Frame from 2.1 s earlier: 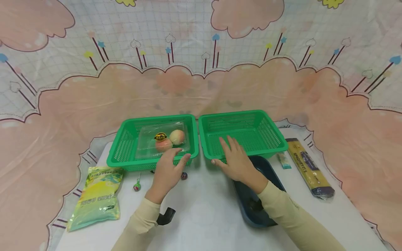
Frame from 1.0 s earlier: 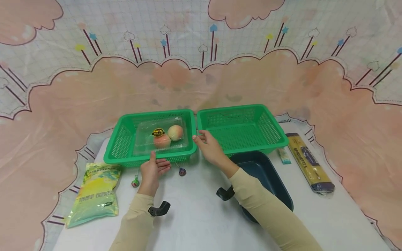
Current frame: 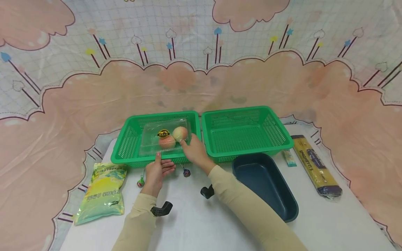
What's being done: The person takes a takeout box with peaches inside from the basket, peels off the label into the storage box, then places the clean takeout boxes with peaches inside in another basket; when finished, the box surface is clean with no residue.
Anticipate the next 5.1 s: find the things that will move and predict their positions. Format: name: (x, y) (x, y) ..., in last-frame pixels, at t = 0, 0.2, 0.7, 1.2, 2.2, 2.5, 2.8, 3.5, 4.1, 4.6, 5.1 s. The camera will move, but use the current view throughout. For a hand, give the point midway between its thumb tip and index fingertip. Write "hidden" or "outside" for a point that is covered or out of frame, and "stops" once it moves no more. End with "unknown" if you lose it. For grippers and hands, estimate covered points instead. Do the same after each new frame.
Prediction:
clear plastic takeout box with two peaches: (165, 136) (165, 136) (166, 136) (166, 136) (161, 136) (161, 136) (161, 135) (164, 133) (169, 131) (173, 129) (183, 130)
black and gold label sticker: (163, 133) (163, 133) (164, 134) (164, 133) (159, 134) (158, 134) (158, 133) (161, 131) (167, 128) (171, 125) (181, 127)
right hand: (182, 136) (181, 136) (180, 134) (179, 135) (180, 138) (177, 139) (175, 139) (186, 129) (191, 131) (198, 131) (211, 135)

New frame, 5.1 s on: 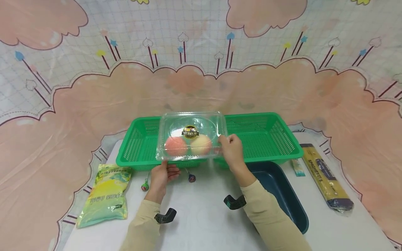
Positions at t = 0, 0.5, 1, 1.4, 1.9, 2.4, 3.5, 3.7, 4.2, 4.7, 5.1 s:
clear plastic takeout box with two peaches: (192, 135) (196, 142) (200, 149) (202, 155) (203, 163) (205, 171) (210, 189) (211, 190) (212, 194) stops
black and gold label sticker: (190, 132) (195, 139) (199, 145) (200, 152) (201, 160) (203, 168) (207, 186) (208, 188) (206, 193) stops
right hand: (220, 141) (225, 147) (229, 154) (230, 159) (231, 167) (233, 173) (239, 190) (239, 192) (238, 194) (236, 194) (236, 189)

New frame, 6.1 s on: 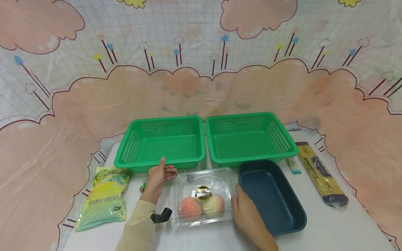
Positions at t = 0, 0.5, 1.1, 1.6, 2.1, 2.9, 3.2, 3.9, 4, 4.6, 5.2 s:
left hand: (165, 162) (165, 161) (170, 169) (175, 177) stops
right hand: (232, 190) (230, 189) (229, 188) (229, 188) (229, 187) (230, 184) (229, 175) (208, 174) (205, 177) (198, 188) (197, 190)

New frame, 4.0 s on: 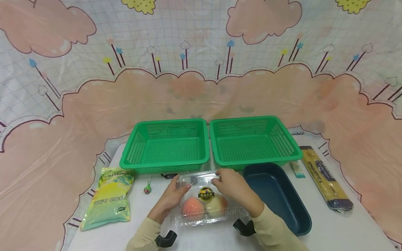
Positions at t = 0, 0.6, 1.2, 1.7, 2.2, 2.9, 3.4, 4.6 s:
black and gold label sticker: (206, 194) (205, 194) (205, 194) (205, 194) (205, 193) (206, 193) (215, 180) (237, 173)
right hand: (209, 178) (203, 190) (201, 191) (204, 190) (203, 189) (205, 188) (214, 177) (237, 171)

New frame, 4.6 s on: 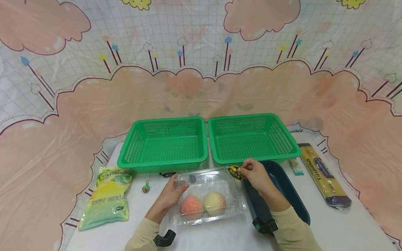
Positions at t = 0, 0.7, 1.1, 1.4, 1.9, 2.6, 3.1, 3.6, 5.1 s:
black and gold label sticker: (236, 172) (249, 174) (252, 177) (255, 181) (258, 185) (260, 189) stops
right hand: (236, 169) (245, 172) (249, 175) (252, 178) (255, 181) (258, 182) (257, 185) (257, 188) (250, 141)

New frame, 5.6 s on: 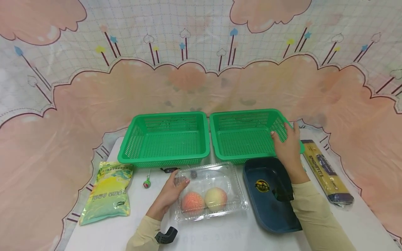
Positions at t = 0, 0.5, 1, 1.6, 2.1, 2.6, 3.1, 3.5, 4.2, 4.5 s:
clear plastic takeout box with two peaches: (209, 192) (210, 193) (210, 192) (210, 192) (210, 192) (211, 193) (215, 189) (219, 178) (221, 159) (222, 153)
right hand: (275, 126) (285, 134) (293, 137) (296, 145) (293, 148) stops

